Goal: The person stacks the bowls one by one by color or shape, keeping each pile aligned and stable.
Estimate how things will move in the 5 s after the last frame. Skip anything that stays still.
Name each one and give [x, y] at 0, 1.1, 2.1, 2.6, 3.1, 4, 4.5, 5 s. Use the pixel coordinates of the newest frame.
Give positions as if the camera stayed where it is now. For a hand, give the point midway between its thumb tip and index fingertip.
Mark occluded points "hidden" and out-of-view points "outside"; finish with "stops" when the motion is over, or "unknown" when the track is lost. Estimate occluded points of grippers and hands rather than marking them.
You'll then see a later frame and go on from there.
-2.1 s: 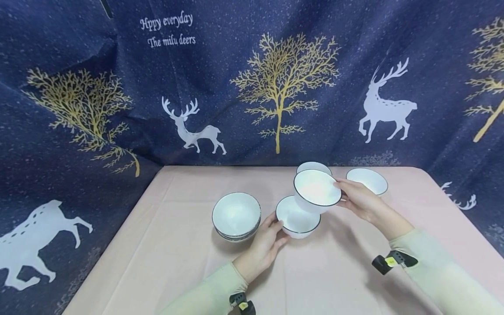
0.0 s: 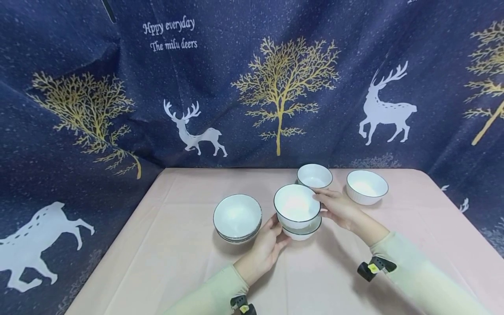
right hand: [312, 192] [311, 196] [314, 200] [319, 197] [333, 188] [342, 171] [335, 171] [332, 174]

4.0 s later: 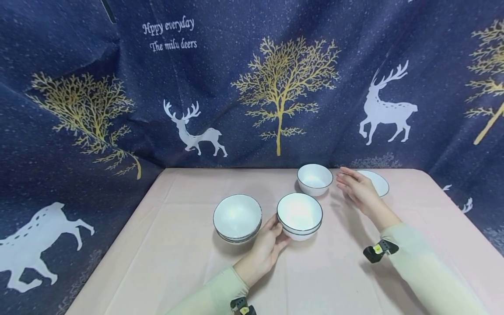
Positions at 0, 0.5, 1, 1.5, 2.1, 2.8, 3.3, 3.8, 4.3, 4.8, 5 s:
right hand: [342, 171] [336, 171] [332, 174] [329, 179] [328, 182] [328, 179] [329, 178] [330, 178] [331, 177] [335, 176] [336, 176]

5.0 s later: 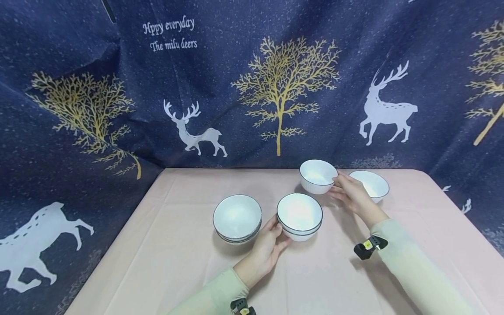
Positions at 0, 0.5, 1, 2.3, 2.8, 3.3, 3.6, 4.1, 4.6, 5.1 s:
white bowl with dark rim: [318, 176] [319, 175] [319, 177] [309, 188] [302, 194] [298, 201] [297, 203] [297, 206] stops
right hand: [336, 176] [338, 174] [339, 174] [328, 181] [321, 184] [316, 189] [315, 190] [313, 192] stops

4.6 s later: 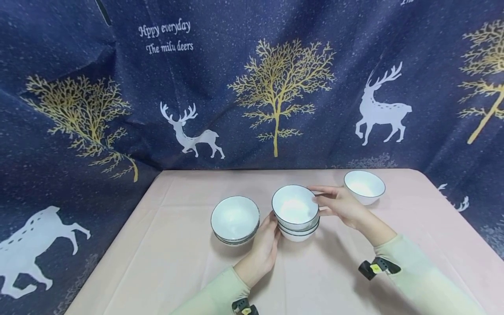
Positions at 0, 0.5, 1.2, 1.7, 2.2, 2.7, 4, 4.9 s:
right hand: [311, 194] [312, 196] [317, 196] [332, 191] [358, 184] [377, 180] unknown

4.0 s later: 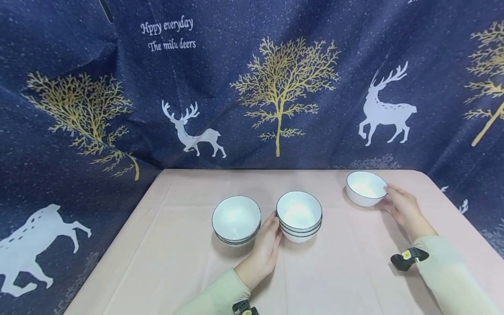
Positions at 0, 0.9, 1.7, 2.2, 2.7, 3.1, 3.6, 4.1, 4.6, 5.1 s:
white bowl with dark rim: hidden [367, 188] [361, 186] [353, 183] [345, 181] [339, 180] [336, 176] [332, 173] [324, 174] [316, 177]

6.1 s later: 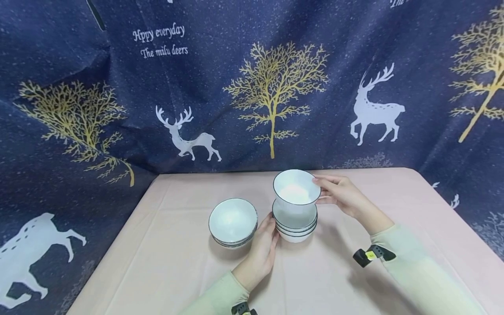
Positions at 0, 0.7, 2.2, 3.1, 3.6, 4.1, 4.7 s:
white bowl with dark rim: [297, 192] [293, 198] [292, 204] stops
right hand: [312, 180] [309, 183] [307, 188] [307, 190] [308, 190] [311, 190] [317, 189]

